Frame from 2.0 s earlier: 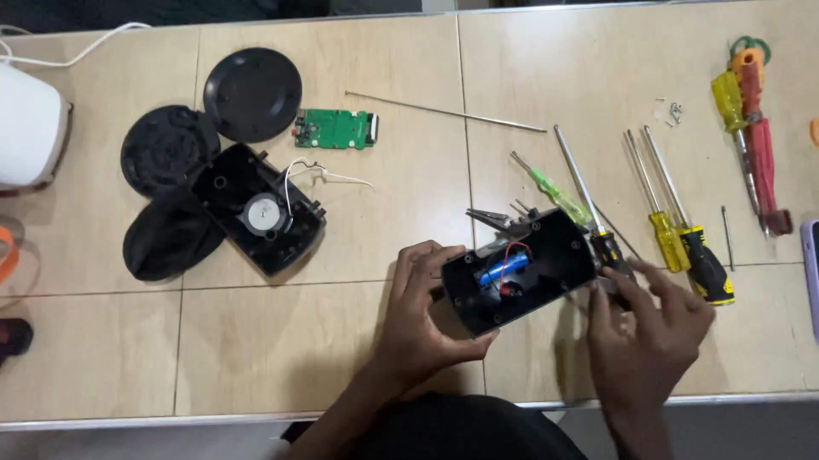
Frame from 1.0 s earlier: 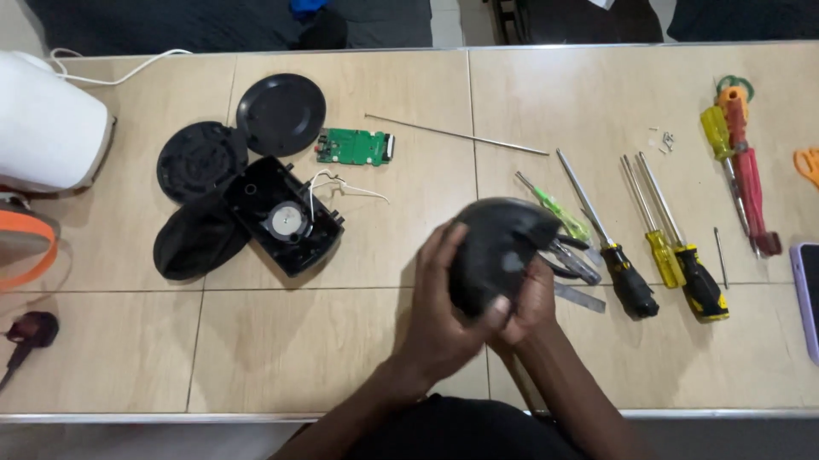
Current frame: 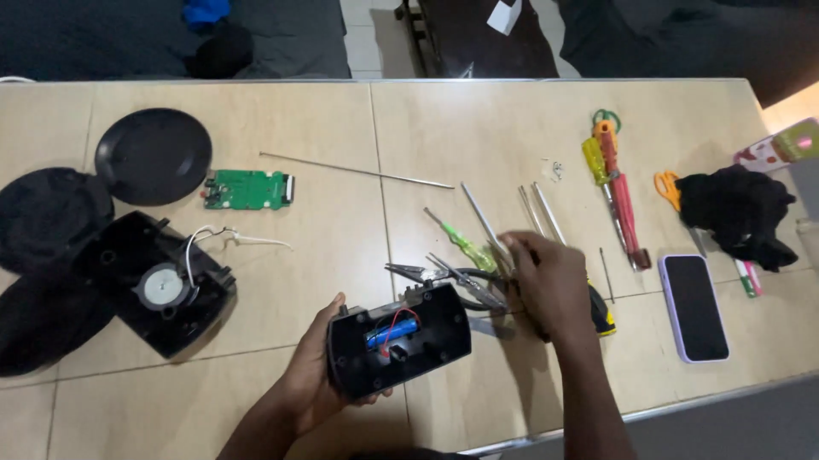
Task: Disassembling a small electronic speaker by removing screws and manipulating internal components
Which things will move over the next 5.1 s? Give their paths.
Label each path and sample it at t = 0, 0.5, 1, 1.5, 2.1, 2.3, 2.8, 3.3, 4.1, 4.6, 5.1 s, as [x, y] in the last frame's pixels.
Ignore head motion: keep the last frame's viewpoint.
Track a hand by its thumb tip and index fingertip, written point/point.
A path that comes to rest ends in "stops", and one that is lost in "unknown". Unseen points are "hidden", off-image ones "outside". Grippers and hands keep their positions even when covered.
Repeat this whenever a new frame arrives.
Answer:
black speaker housing half with blue battery: [399, 341] [417, 336] [421, 331] [421, 332] [426, 325] [428, 328] [433, 330] [436, 330] [431, 330] [432, 337] [430, 338]
left hand: [337, 296]/[397, 323] [352, 294]/[402, 313] [356, 300]/[407, 332] [356, 327]/[367, 336] [401, 348]/[392, 329] [390, 333]/[394, 333] [398, 327]/[403, 324] [411, 316]/[410, 323] [401, 325]/[406, 333] [407, 345]/[415, 340] [403, 346]/[415, 335]
right hand: [510, 240]/[503, 238] [528, 163]/[540, 163] [544, 243]/[550, 238] [471, 347]/[485, 311] [476, 332]/[478, 317] [477, 334]/[484, 315] [479, 335]/[489, 315] [485, 337]/[493, 318] [472, 331]/[481, 312] [477, 335]/[481, 316] [477, 335]/[482, 318]

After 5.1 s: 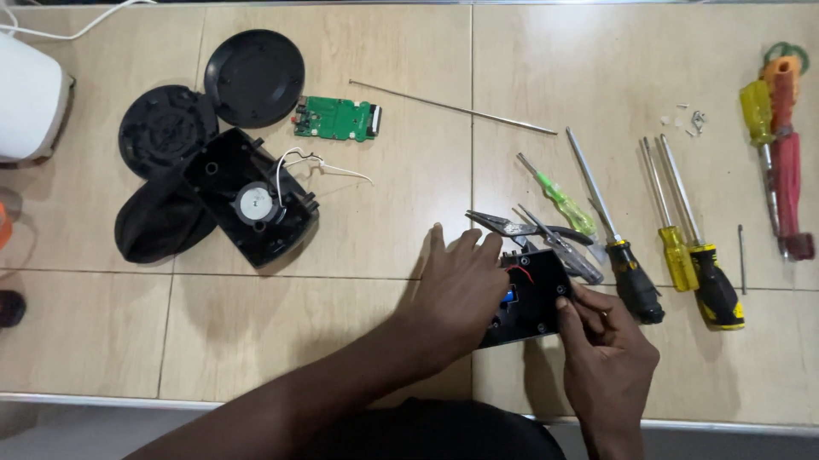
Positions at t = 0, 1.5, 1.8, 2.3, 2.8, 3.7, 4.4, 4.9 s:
black speaker housing half with blue battery: [508, 298] [505, 305] [501, 307] [509, 315] [505, 310] [499, 297] [488, 298] [481, 289]
left hand: [477, 301]/[491, 293] [466, 298]/[483, 300] [476, 299]/[489, 295] [456, 361]/[490, 312] [469, 354]/[492, 332] [494, 330]/[491, 306] [481, 310]/[480, 299] [468, 308]/[477, 289]
right hand: [564, 303]/[572, 286] [569, 306]/[579, 282] [565, 296]/[586, 271] [547, 328]/[531, 328] [544, 328]/[531, 328] [510, 342]/[518, 297] [509, 347]/[508, 305] [505, 323]/[506, 305]

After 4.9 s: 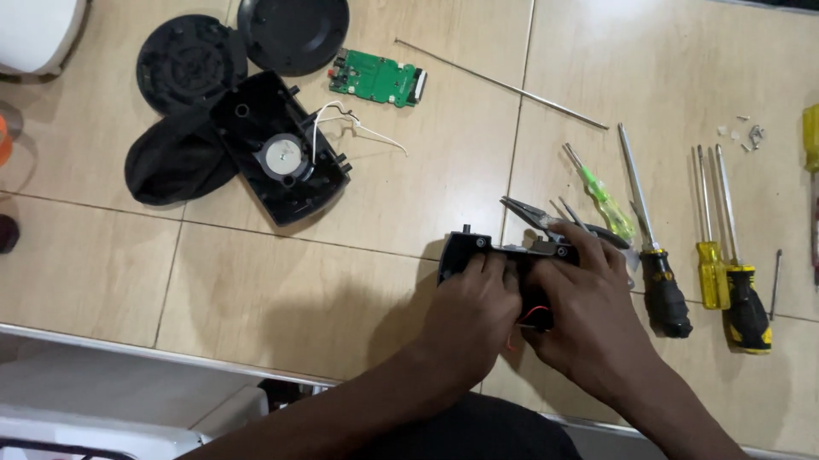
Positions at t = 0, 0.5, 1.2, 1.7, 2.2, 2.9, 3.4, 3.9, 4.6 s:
black speaker housing half with blue battery: [512, 281] [510, 277] [529, 274] [534, 271] [529, 273] [535, 278] [532, 278] [538, 261] [538, 257]
left hand: [494, 299]/[506, 280] [494, 302]/[505, 292] [517, 295]/[513, 299] [508, 282]/[517, 299] [505, 288]/[505, 291] [521, 296]/[522, 290] [508, 304]/[515, 291] [522, 306]/[533, 270] [524, 286]/[526, 269]
right hand: [533, 319]/[538, 301] [528, 320]/[528, 279] [536, 318]/[524, 272] [533, 315]/[527, 262] [538, 321]/[521, 255] [555, 288]/[531, 252] [580, 326]/[579, 303] [549, 318]/[542, 271] [545, 284]/[527, 244]

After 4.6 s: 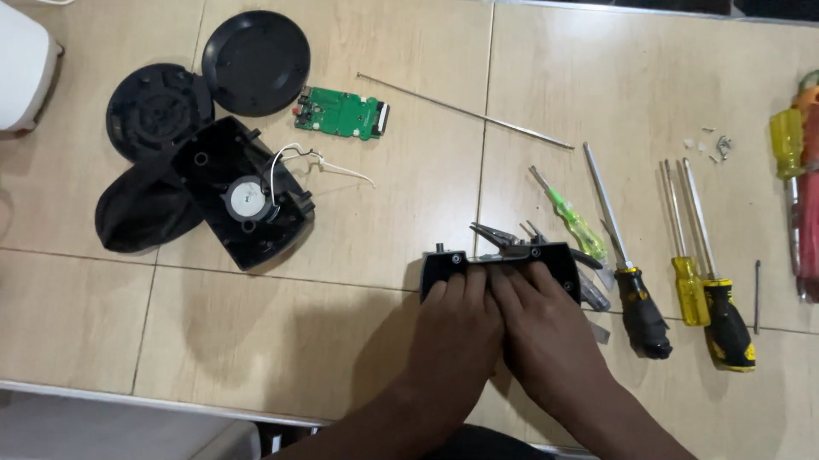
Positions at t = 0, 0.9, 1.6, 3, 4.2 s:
left hand: [490, 314]/[491, 297] [494, 312]/[492, 312] [498, 311]/[499, 307] [472, 311]/[479, 301] [476, 311]/[482, 310]
right hand: [507, 313]/[486, 274] [510, 314]/[494, 271] [512, 307]/[508, 280] [485, 299]/[493, 289] [499, 310]/[487, 272]

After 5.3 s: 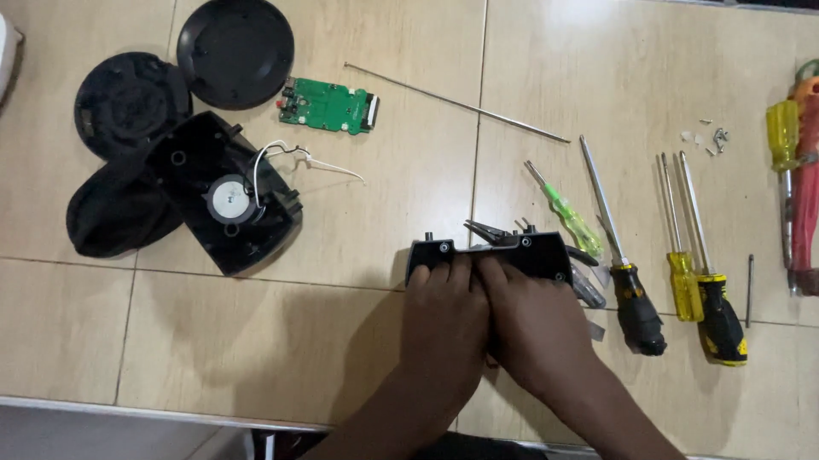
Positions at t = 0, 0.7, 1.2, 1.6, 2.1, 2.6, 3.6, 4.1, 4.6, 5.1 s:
black speaker housing half with blue battery: [489, 273] [491, 280] [490, 278] [489, 279] [492, 278] [492, 280] [486, 278] [492, 281] [489, 281] [487, 290]
left hand: [483, 305]/[481, 281] [477, 312]/[477, 298] [475, 309]/[475, 296] [473, 288]/[477, 284] [481, 288]/[478, 291] [479, 302]/[477, 298] [476, 311]/[471, 310] [476, 300]/[473, 313] [471, 306]/[466, 316] [466, 315]/[464, 325]
right hand: [503, 339]/[490, 285] [497, 319]/[487, 271] [498, 324]/[485, 279] [497, 321]/[473, 266] [497, 330]/[487, 285] [487, 336]/[485, 283] [497, 333]/[483, 285] [497, 339]/[483, 258] [491, 330]/[481, 255] [491, 326]/[477, 264]

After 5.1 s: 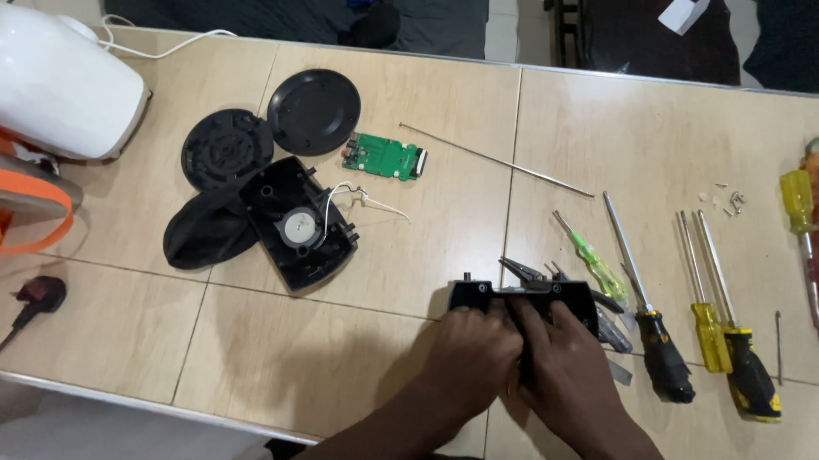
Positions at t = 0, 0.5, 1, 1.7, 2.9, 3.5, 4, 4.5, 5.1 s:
black speaker housing half with blue battery: [522, 318] [528, 314] [526, 316] [525, 320] [530, 348] [526, 342] [527, 344] [522, 331] [525, 345]
long screwdriver with black handle and yellow collar: [645, 303] [645, 303] [645, 303] [645, 303] [645, 303] [715, 322] [679, 357] [646, 389] [614, 384]
left hand: [502, 341]/[500, 350] [511, 329]/[511, 328] [509, 341]/[511, 336] [509, 347]/[503, 348] [503, 407]/[514, 335] [508, 383]/[485, 317] [513, 382]/[485, 299] [472, 351]/[482, 276] [471, 331]/[463, 281]
right hand: [525, 354]/[515, 292] [533, 374]/[518, 311] [531, 366]/[513, 299] [537, 372]/[517, 303] [658, 371]/[685, 344] [750, 404]/[754, 353] unknown

